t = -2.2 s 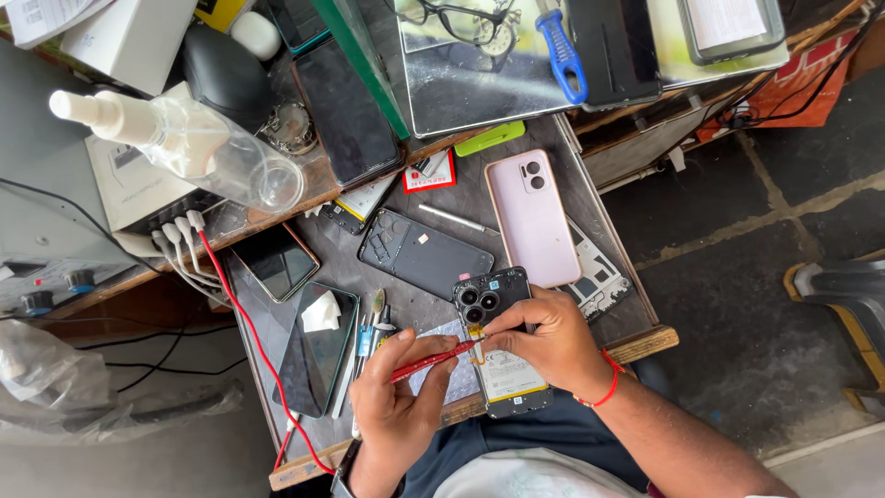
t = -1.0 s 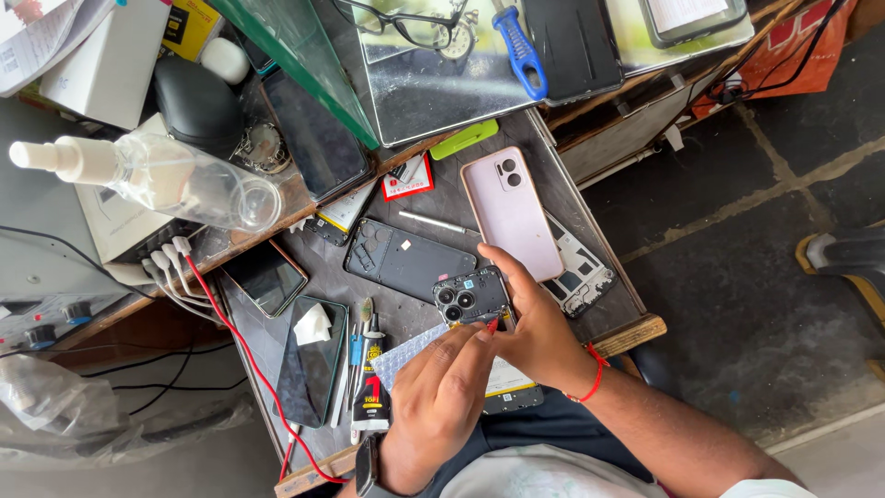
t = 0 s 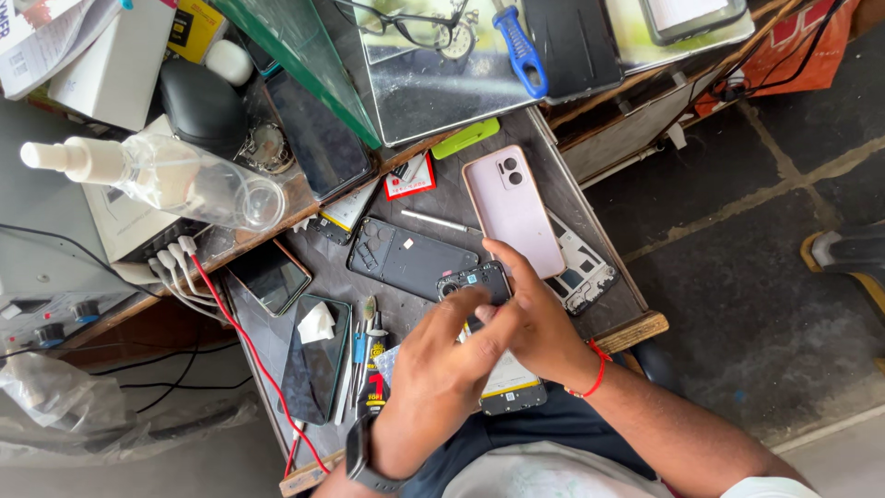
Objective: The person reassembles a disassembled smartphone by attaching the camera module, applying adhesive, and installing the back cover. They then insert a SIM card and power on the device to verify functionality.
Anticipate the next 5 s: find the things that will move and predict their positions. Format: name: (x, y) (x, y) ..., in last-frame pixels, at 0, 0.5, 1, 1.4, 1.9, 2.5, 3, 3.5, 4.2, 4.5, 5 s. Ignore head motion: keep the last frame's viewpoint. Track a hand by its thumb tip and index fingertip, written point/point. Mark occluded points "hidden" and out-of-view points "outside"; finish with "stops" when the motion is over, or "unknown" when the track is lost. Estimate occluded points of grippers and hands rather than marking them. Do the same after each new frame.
red precision screwdriver: (490, 325) (489, 326) (490, 325) (490, 324) (480, 319) (335, 278) (348, 283) (406, 321) (410, 334) stops
left hand: (490, 349)/(519, 315) (497, 348)/(531, 308) (505, 351)/(548, 314) (501, 352)/(553, 317) (489, 341)/(528, 299) (354, 276)/(313, 233) (360, 282)/(327, 237) (424, 325)/(374, 279) (429, 339)/(375, 299) (430, 339)/(377, 301) (435, 325)/(383, 297)
right hand: (480, 314)/(488, 246) (482, 318)/(486, 245) (482, 321)/(491, 246) (491, 310)/(492, 244) (487, 310)/(488, 243) (492, 304)/(481, 265) (491, 307)/(483, 297) (478, 325)/(471, 306) stops

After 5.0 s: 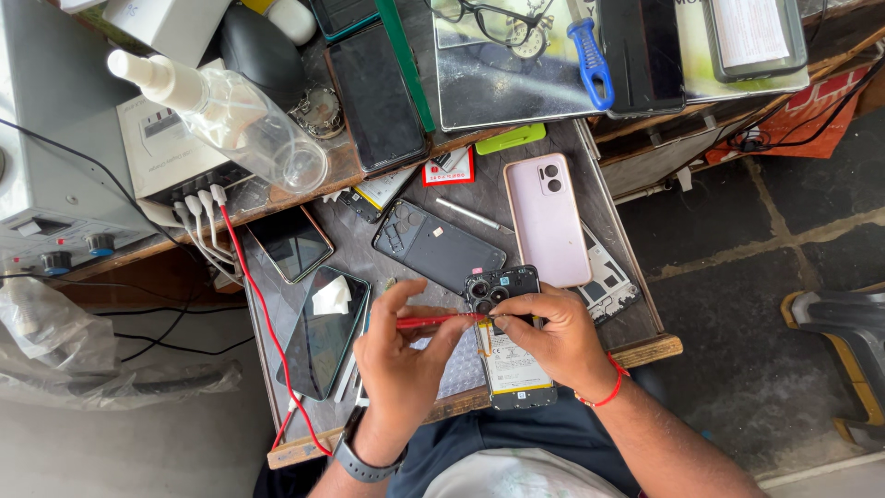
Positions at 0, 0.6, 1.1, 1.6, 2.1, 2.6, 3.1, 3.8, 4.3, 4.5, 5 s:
red precision screwdriver: (440, 320) (457, 316) (471, 313) hidden hidden hidden hidden (446, 330) (450, 330) (448, 328) (456, 336)
left hand: (464, 320)/(420, 283) (474, 312)/(445, 300) (486, 311)/(460, 297) (478, 321)/(492, 276) (482, 326)/(509, 281) (482, 330)/(503, 277) (481, 326)/(502, 281) (461, 332)/(423, 279) (470, 333)/(430, 285) (474, 330)/(430, 284) (472, 335)/(439, 318)

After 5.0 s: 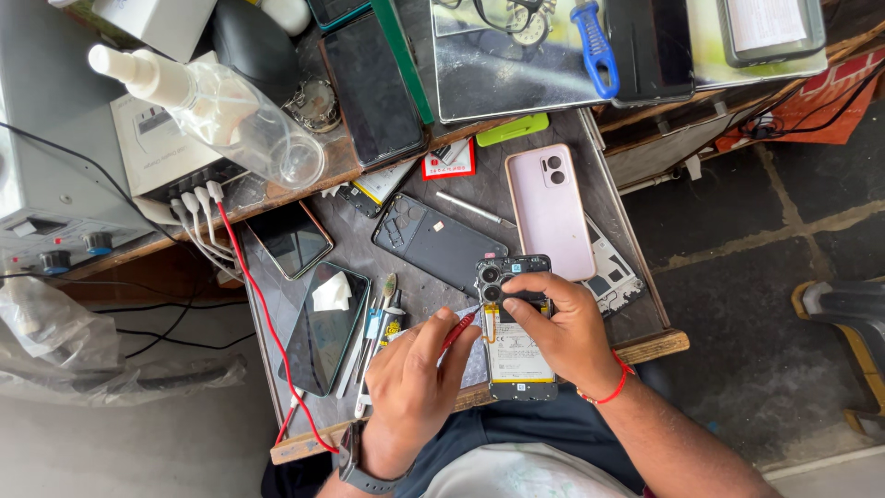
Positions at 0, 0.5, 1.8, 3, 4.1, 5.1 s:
red precision screwdriver: (458, 329) (453, 337) (520, 284) hidden (396, 233) (436, 303)
left hand: (474, 328)/(440, 310) (475, 331)/(432, 304) (510, 313)/(539, 275) (506, 319)/(559, 274) (396, 237)/(381, 192) (452, 309)/(419, 265)
right hand: (507, 306)/(505, 288) (514, 304)/(513, 259) (511, 308)/(525, 243) (513, 305)/(525, 245) (526, 299)/(517, 293) (506, 319)/(506, 308)

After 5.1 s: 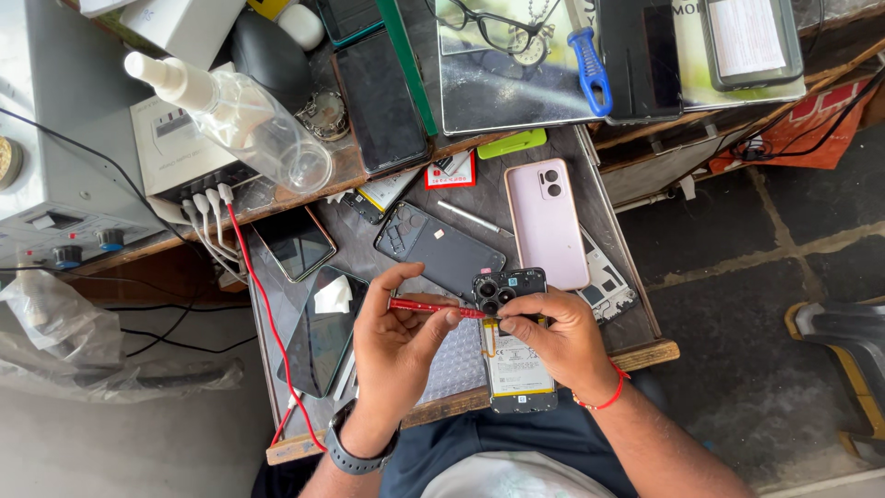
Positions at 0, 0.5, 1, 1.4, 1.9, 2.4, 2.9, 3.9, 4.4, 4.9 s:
opened black smartphone with exposed battery: (516, 342) (517, 339) (520, 337) (520, 338) (520, 336) (519, 336) (520, 338) (534, 334) (551, 323) (549, 319)
red precision screwdriver: (437, 308) (445, 324) (432, 326) (460, 335) (467, 333) hidden hidden (405, 313) (447, 355) (463, 337)
left hand: (453, 314)/(421, 271) (461, 331)/(431, 289) (450, 325)/(414, 291) (472, 333)/(448, 315) (478, 331)/(459, 315) (485, 343)/(483, 305) (474, 339)/(492, 306) (426, 322)/(374, 262) (406, 313)/(432, 284) (471, 343)/(458, 338)
right hand: (504, 327)/(504, 315) (507, 322)/(504, 314) (507, 321)/(505, 302) (509, 314)/(507, 289) (508, 314)/(507, 289) (511, 312)/(506, 284) (513, 313)/(509, 285) (548, 294)/(534, 276) (578, 282)/(569, 260) (579, 283)/(573, 257)

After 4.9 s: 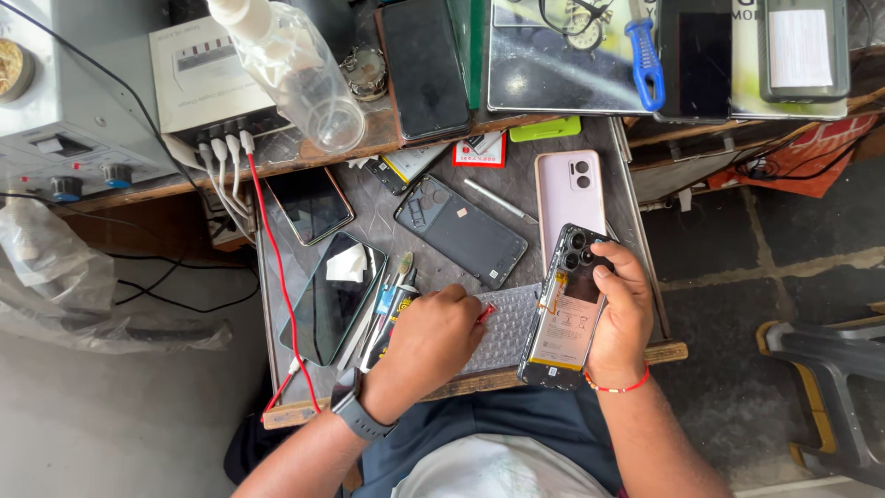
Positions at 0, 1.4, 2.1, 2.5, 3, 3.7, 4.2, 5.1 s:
opened black smartphone with exposed battery: (566, 307) (545, 318) stops
red precision screwdriver: (480, 318) (456, 277) (482, 303) (475, 322) (470, 318) (551, 320) (568, 310) (573, 300)
left hand: (486, 326)/(473, 320) (451, 278)/(430, 250) (471, 310)/(456, 287) (467, 329)/(444, 318) (465, 322)/(440, 312) (538, 341)/(536, 332) (552, 334)/(564, 315) (558, 328)/(608, 294)
right hand: (600, 274)/(596, 248) (538, 295)/(537, 280) (527, 305)/(528, 294) (529, 314)/(532, 301) (523, 321)/(527, 299) (531, 311)/(581, 232) (533, 308)/(579, 232) (532, 304)/(569, 232)

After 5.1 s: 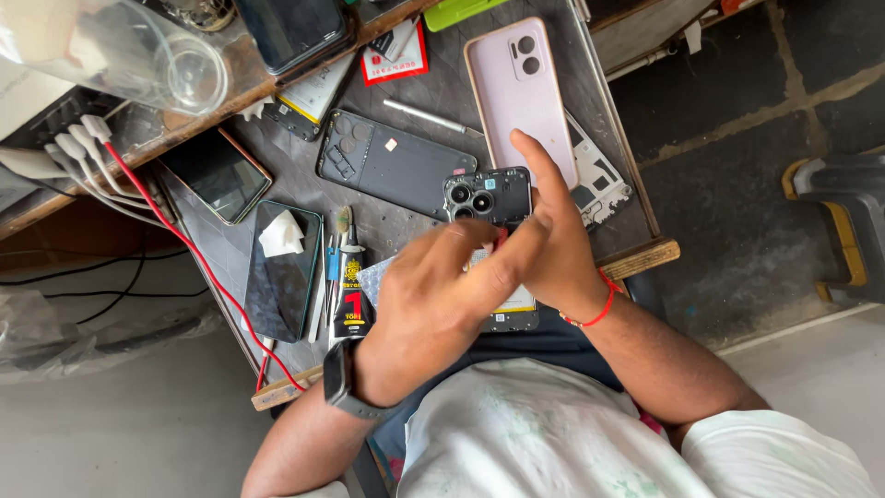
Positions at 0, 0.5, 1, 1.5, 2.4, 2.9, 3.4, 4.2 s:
opened black smartphone with exposed battery: (494, 250) (495, 253) (496, 254) (523, 264) (528, 252) (530, 258) stops
red precision screwdriver: (499, 239) (507, 247) (490, 239) (436, 321) (446, 333) (428, 298) (441, 331) (451, 338)
left hand: (497, 269)/(541, 224) (509, 273)/(577, 220) (495, 255)/(554, 222) (472, 307)/(464, 287) (482, 285)/(471, 276) (487, 285)/(481, 287) (485, 288)/(477, 282) (489, 288)/(476, 279)
right hand: (484, 234)/(515, 139) (484, 233)/(512, 139) (487, 231)/(517, 142) (511, 236)/(541, 136) (516, 246)/(574, 157) (519, 253)/(585, 174) (525, 254)/(587, 180) (529, 256)/(592, 186)

